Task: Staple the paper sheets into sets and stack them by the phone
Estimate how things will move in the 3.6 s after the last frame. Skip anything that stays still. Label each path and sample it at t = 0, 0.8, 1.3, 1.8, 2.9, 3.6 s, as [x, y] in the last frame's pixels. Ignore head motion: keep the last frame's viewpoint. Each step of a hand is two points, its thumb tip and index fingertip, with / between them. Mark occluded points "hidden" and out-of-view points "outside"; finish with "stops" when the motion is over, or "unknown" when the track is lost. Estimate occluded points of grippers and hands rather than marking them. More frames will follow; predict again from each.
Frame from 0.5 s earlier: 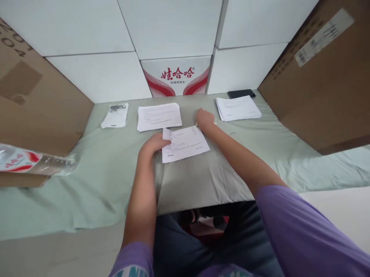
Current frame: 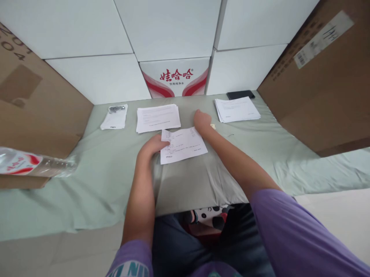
set of white printed paper sheets: [183, 145] [171, 133] [174, 115] hidden [236, 108] [238, 108]
left hand: [169, 145]/[171, 143] [157, 132]/[156, 129] [160, 122]/[155, 117] [170, 129]/[170, 121] [168, 128]/[167, 132] [163, 129]/[166, 125]
right hand: [199, 117]/[197, 116] [198, 107]/[197, 114] [190, 112]/[192, 116] unknown

